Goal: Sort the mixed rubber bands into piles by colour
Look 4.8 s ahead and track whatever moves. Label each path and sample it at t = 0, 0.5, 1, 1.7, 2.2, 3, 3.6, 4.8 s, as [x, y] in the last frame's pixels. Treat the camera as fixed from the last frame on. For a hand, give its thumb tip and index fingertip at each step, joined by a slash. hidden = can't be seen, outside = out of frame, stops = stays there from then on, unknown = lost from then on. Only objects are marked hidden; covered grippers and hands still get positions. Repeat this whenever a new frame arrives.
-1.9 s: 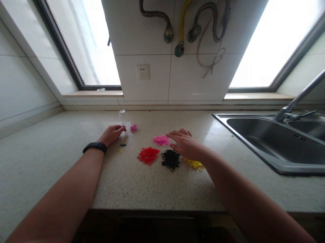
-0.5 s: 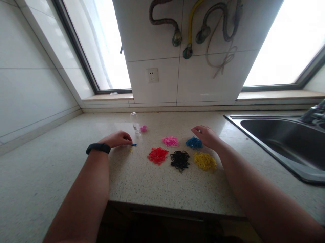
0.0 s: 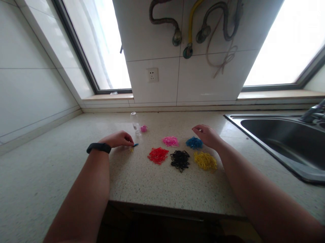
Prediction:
blue rubber band: [136, 145] [135, 145] [141, 134] [153, 127] [160, 134] [181, 146] hidden hidden
left hand: [134, 145]/[132, 146] [134, 146]/[133, 146] [141, 135]/[140, 137] [152, 130]/[149, 132] [160, 135]/[158, 135] [178, 150]/[177, 146] [191, 143]/[191, 143] [134, 128]/[135, 130]
right hand: [194, 129]/[193, 131] [193, 130]/[192, 131] [194, 130]/[192, 130] [194, 130]/[192, 131] [193, 131]/[191, 131] [193, 131]/[191, 132] [203, 121]/[198, 122] [204, 119]/[200, 121]

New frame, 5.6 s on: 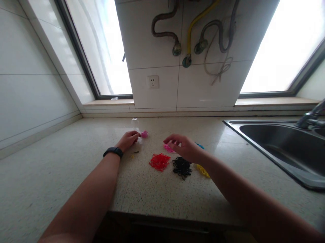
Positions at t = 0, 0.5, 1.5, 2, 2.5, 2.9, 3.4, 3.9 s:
yellow rubber band: [133, 157] hidden hidden [196, 134] [200, 135] [199, 136] [200, 137] [199, 141]
right hand: [169, 145]/[164, 144] [139, 164]/[134, 160] [161, 154]/[157, 151] [197, 139]/[198, 138] [204, 135]/[203, 134] [203, 135]/[202, 134] [205, 136]/[203, 134] [203, 140]/[201, 139]

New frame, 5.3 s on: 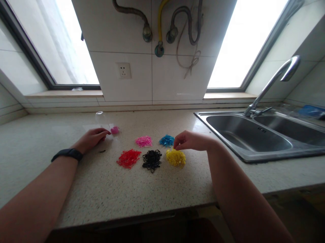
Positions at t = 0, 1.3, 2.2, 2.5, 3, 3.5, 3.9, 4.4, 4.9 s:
black rubber band: [102, 151] [102, 151] [116, 146] [140, 148] [151, 154] [150, 154] [150, 153] [150, 151] [148, 150]
left hand: [109, 133]/[110, 135] [106, 138]/[105, 141] [115, 148]/[113, 150] [136, 150]/[135, 151] [148, 157]/[147, 155] [148, 155]/[147, 155] [148, 153]/[148, 153] [147, 152]/[146, 154] [146, 149]/[144, 152]
right hand: [175, 150]/[175, 150] [179, 135]/[179, 136] stops

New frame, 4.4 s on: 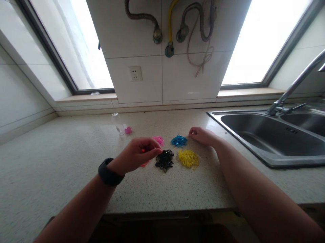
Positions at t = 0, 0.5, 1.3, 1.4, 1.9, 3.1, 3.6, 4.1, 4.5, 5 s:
left hand: [161, 152]/[159, 154] [160, 149]/[158, 152] [159, 146]/[155, 153] [159, 146]/[155, 153] [162, 155]/[159, 156] [142, 138]/[143, 139] [114, 127]/[116, 132] [120, 130]/[119, 136] stops

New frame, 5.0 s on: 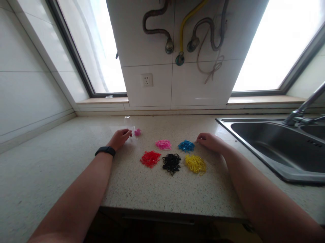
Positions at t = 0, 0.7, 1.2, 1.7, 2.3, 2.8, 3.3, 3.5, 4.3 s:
small clear plastic bottle: [129, 127] [129, 127] [130, 126] [136, 118] [152, 123] [158, 129] [163, 131] [166, 134] [170, 137]
left hand: [131, 132]/[131, 137] [128, 127]/[134, 120] [125, 127]/[134, 122] [133, 123]/[131, 115] [148, 125]/[150, 128] [157, 133]/[160, 131] [160, 137]/[166, 135] [164, 140]/[168, 138] [168, 143]/[174, 138]

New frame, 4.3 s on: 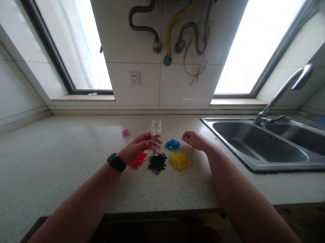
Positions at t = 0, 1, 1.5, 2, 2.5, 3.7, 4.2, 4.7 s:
small clear plastic bottle: [155, 136] [150, 131] [142, 128] [137, 125] [138, 125] [139, 125] [145, 130] [145, 130]
pinch of pink rubber bands: hidden hidden hidden hidden [146, 142] [154, 127] [157, 115] [155, 119]
left hand: [154, 142]/[160, 137] [148, 136]/[152, 132] [141, 131]/[145, 128] [136, 129]/[140, 126] [137, 129]/[140, 128] [140, 131]/[141, 131] [144, 136]/[145, 134] [145, 137]/[146, 133]
right hand: [183, 138]/[183, 140] [180, 138]/[180, 139] [164, 139]/[162, 138] [146, 139]/[145, 137] [146, 144]/[145, 141] [153, 128]/[154, 128] [158, 115]/[158, 116] [154, 120]/[154, 119]

